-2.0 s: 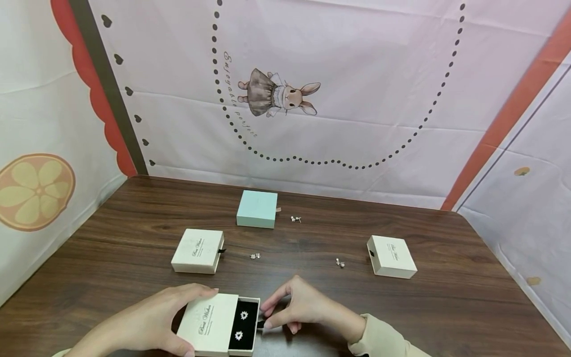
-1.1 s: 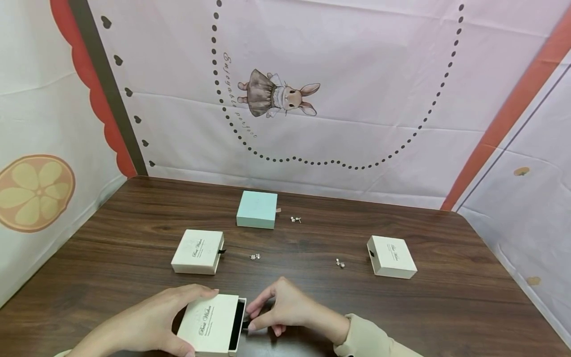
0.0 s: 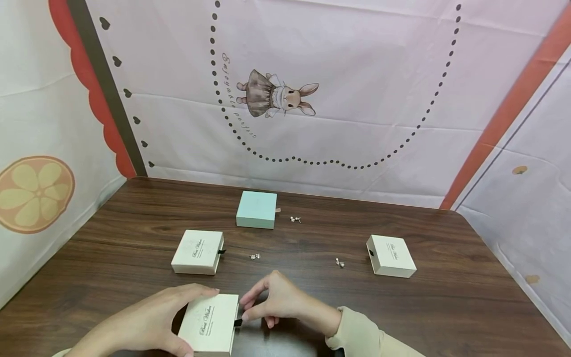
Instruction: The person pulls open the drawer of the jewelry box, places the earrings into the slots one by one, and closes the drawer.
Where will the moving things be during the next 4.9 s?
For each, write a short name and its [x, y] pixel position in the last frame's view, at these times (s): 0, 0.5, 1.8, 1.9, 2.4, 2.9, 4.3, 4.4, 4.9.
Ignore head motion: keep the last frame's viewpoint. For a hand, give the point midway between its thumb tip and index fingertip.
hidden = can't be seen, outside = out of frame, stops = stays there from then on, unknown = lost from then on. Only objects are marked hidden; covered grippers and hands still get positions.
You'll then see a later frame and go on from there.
left hand: [202, 321] [201, 289] [192, 246] stops
right hand: [237, 316] [237, 285] [223, 248] [222, 248] [218, 250] [217, 255] [225, 256] [225, 256] [230, 256]

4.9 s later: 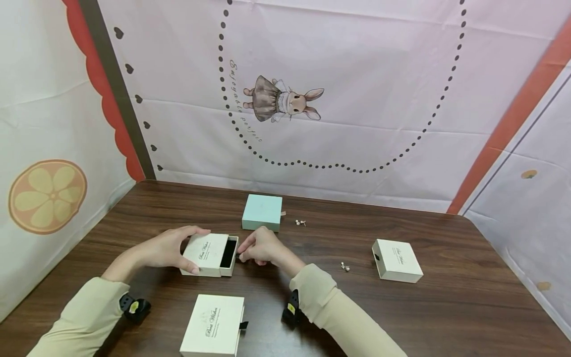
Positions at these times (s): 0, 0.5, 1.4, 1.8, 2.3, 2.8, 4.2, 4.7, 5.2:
small flower stud earring: hidden hidden hidden [263, 258] [263, 258] [264, 259] [263, 250] [263, 249] [259, 246]
right hand: [235, 258] [241, 259] [247, 258] [255, 246] [261, 250] [259, 260] [259, 251] [259, 250] [254, 246]

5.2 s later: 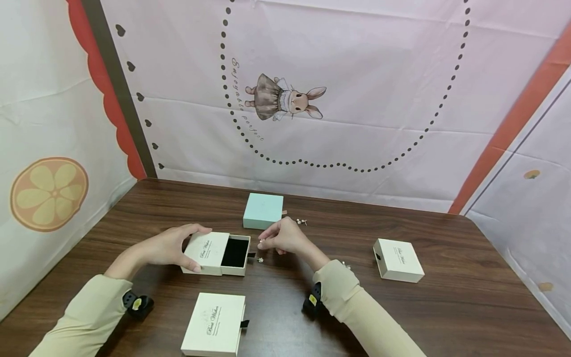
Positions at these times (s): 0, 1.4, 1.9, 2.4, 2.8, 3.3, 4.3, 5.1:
small flower stud earring: [260, 245] [243, 242] [239, 245] stops
right hand: [255, 245] [237, 242] [233, 244] [231, 247] [230, 249] [230, 251] [232, 245] [243, 240]

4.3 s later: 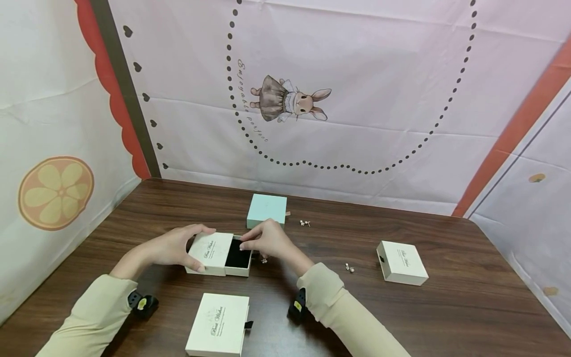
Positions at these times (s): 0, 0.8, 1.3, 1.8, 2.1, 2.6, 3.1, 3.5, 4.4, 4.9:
small flower stud earring: [264, 261] [264, 261] [264, 261] [264, 261] [264, 261] [265, 261] [265, 261] [264, 262] [262, 253] [261, 249]
right hand: [236, 245] [247, 241] [256, 241] [262, 248] [263, 251] [262, 260] [259, 263] [259, 264] [258, 255] [257, 248]

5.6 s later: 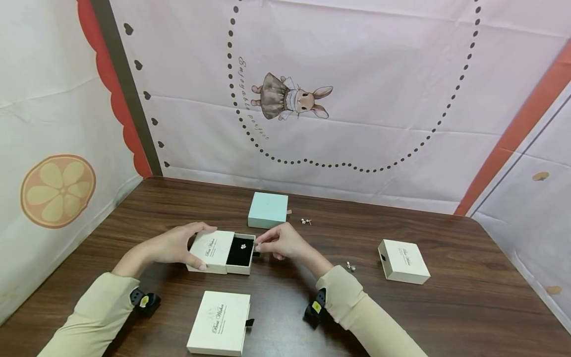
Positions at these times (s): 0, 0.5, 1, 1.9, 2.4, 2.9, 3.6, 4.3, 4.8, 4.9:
small flower stud earring: [257, 249] [251, 251] [248, 252] [241, 257] stops
right hand: [251, 249] [246, 250] [241, 251] [234, 257] [234, 259] [234, 260] [235, 256] [249, 245] [253, 249] [252, 250]

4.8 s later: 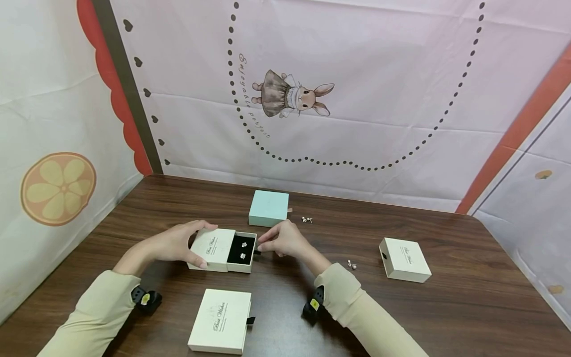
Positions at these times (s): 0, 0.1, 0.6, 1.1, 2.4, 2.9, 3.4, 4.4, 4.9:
left hand: [208, 248] [208, 248] [208, 248] [207, 247] [208, 247] [208, 247] [208, 247] [222, 225] [253, 202]
right hand: [254, 248] [253, 248] [251, 248] [248, 248] [238, 248] [235, 247] [230, 246] [251, 229] [274, 212]

